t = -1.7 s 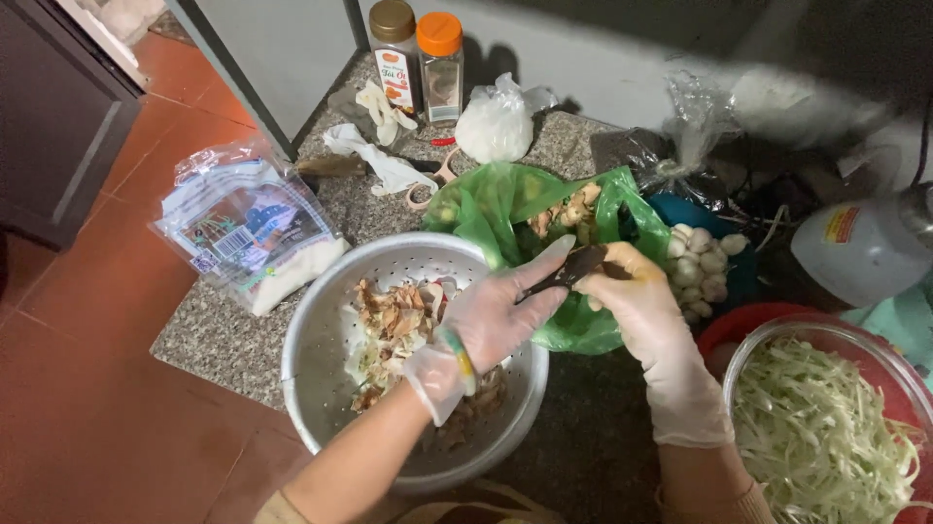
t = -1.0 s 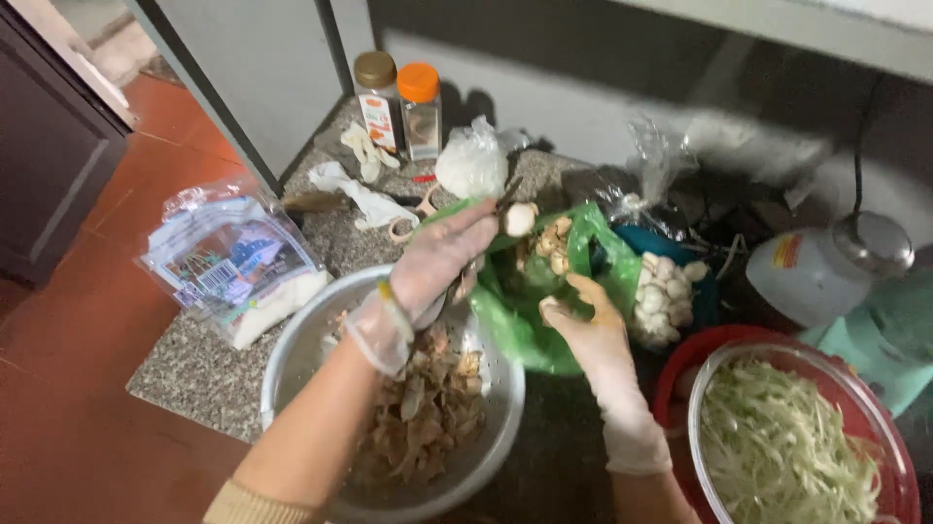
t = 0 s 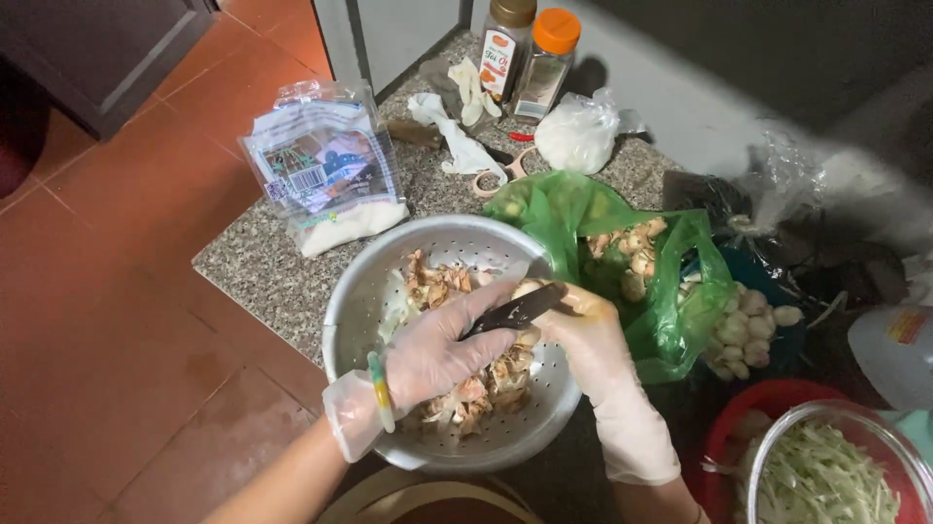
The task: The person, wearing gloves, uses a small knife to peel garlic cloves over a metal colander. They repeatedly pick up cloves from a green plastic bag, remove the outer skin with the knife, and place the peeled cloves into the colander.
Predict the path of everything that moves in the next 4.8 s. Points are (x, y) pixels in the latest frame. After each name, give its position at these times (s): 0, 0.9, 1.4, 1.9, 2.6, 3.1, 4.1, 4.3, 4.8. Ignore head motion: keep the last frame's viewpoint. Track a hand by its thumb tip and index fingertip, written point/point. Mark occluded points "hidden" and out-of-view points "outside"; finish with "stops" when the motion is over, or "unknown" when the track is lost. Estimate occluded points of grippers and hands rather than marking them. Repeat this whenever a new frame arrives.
small dark knife: (493, 319) (446, 365) (402, 364) (485, 333) (455, 359) (433, 379) (430, 373) stops
garlic clove: (529, 295) (502, 306) (505, 305) (505, 312) (509, 311) (507, 320) (500, 317) stops
left hand: (513, 334)/(516, 283) (474, 317)/(478, 317) (435, 295)/(439, 283) (489, 343)/(498, 310) (468, 304)/(476, 280) (478, 328)/(498, 312) (461, 322)/(487, 314) (460, 323)/(483, 324) (456, 328)/(486, 309)
right hand: (510, 305)/(520, 287) (504, 315)/(504, 296) (501, 326)/(499, 297) (500, 316)/(500, 308) (512, 318)/(506, 307) (510, 324)/(500, 309) (507, 335)/(507, 304) (507, 333)/(505, 304) (503, 333)/(498, 305)

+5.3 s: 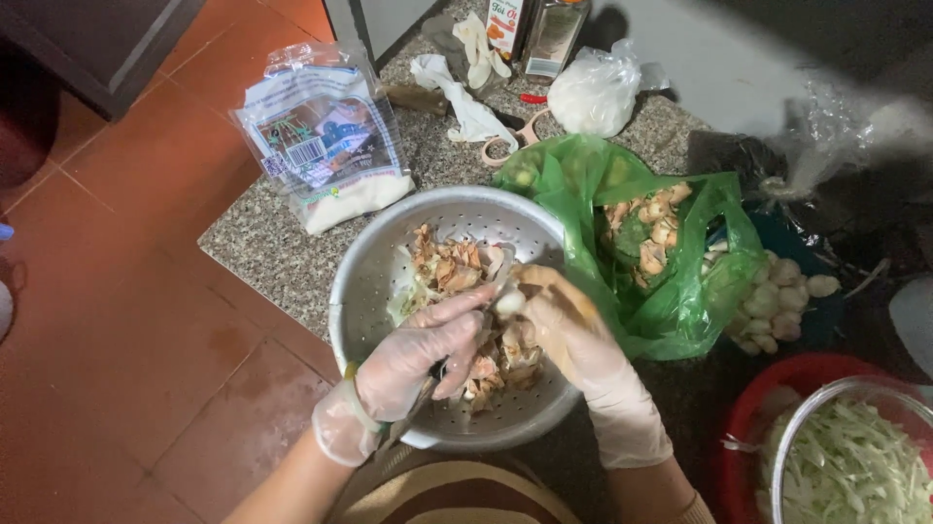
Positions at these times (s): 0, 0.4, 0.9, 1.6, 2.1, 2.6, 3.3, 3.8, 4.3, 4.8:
small dark knife: (433, 376) (401, 343) (489, 319) (427, 366) (436, 381) (437, 368) (518, 311) (510, 302) (495, 301) (447, 351)
garlic clove: (509, 303) (499, 322) (512, 299) (641, 275) hidden hidden hidden hidden hidden hidden
garlic clove: hidden hidden hidden hidden hidden hidden (546, 264) (537, 265) (511, 280) (508, 283)
left hand: (472, 320)/(499, 296) (431, 276)/(443, 248) (502, 336)/(500, 295) (464, 317)/(467, 265) (477, 332)/(488, 285) (467, 331)/(473, 270) (525, 330)/(533, 265) (527, 321)/(520, 289) (508, 305)/(499, 299) (475, 296)/(493, 291)
right hand: (526, 299)/(505, 277) (497, 334)/(491, 295) (510, 307)/(515, 287) (639, 283)/(643, 256) (678, 250)/(667, 238) (648, 267)/(642, 255) (560, 273)/(548, 245) (527, 281)/(535, 250) (503, 305)/(510, 276) (520, 288)/(514, 262)

